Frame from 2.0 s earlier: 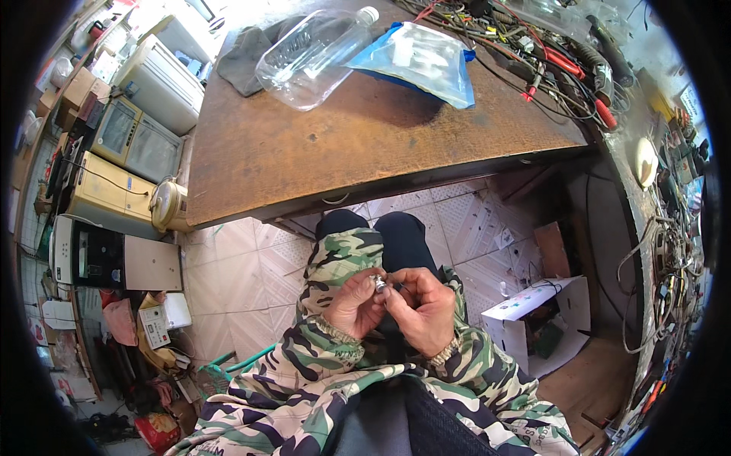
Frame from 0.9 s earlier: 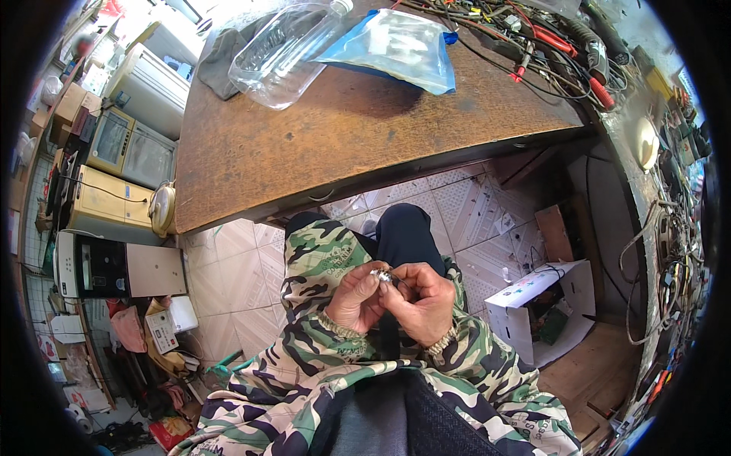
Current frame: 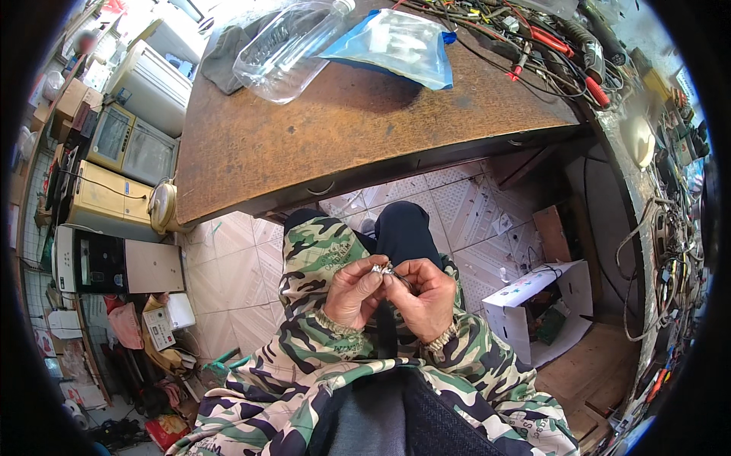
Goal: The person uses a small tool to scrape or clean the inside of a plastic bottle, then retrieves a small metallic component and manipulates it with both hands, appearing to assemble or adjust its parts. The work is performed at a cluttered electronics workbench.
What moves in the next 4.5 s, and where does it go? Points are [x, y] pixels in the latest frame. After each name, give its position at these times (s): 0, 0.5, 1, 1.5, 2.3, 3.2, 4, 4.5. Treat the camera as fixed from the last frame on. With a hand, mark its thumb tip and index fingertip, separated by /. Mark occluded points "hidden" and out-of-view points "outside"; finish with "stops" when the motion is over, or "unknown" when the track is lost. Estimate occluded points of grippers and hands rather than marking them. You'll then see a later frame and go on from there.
small shiny metal component: [384, 269] [386, 269] [388, 269] [390, 266] [386, 261] [395, 261] [390, 258] [390, 255]
right hand: [387, 277]/[394, 274] [391, 273]/[397, 266] [392, 276]/[396, 265] [392, 277]/[396, 260] [393, 264]/[395, 256] [396, 269]/[405, 253] [392, 266]/[396, 253] [393, 263]/[394, 252]

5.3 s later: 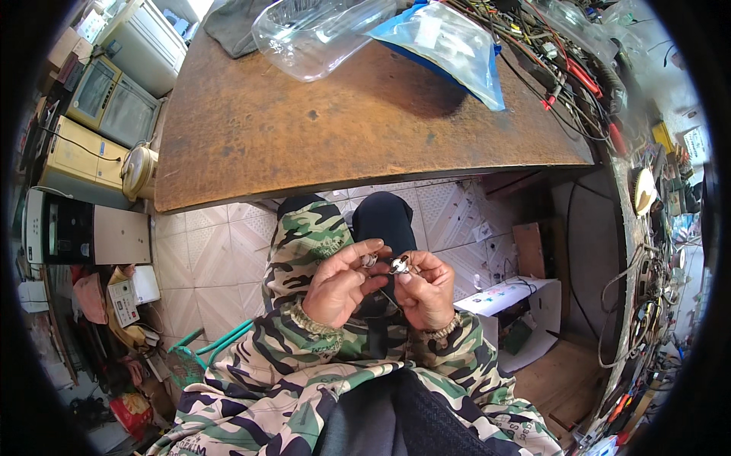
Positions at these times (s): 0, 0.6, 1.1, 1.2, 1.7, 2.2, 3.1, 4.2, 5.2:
small shiny metal component: [395, 264] [397, 271] [407, 267] [410, 267] [405, 268] [399, 271] [401, 269] [389, 274] [389, 275]
left hand: [365, 269]/[380, 243] [376, 278]/[382, 252] [386, 287]/[392, 269] [386, 290]/[393, 270] [387, 290]/[391, 269] [385, 289]/[390, 266] [385, 289]/[387, 270] [363, 270]/[374, 254] [373, 279]/[386, 262]
right hand: [400, 273]/[399, 262] [405, 280]/[405, 267] [419, 271]/[416, 263] [422, 270]/[418, 261] [409, 273]/[411, 260] [405, 278]/[408, 264] [406, 276]/[409, 264] [392, 282]/[399, 267] [390, 285]/[395, 271]

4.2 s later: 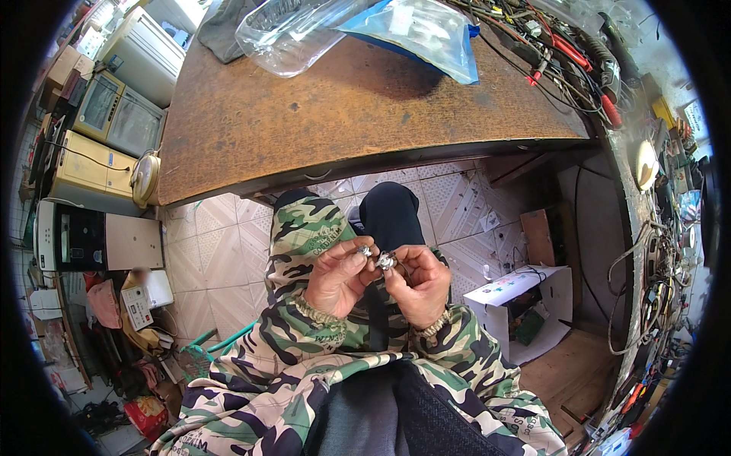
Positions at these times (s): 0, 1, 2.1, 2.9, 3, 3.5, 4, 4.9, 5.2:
left hand: [356, 257]/[367, 240] [367, 265]/[380, 248] [362, 269]/[373, 252] [364, 269]/[373, 252] [363, 268]/[373, 252] [357, 261]/[365, 243] [359, 262]/[368, 245] [364, 263]/[375, 248] [366, 263]/[377, 248]
right hand: [386, 268]/[392, 253] [384, 271]/[389, 257] [378, 275]/[384, 259] [380, 272]/[385, 257] [380, 272]/[385, 256] [387, 271]/[386, 268] [386, 274]/[385, 270] [397, 276]/[395, 267] [396, 275]/[394, 268]

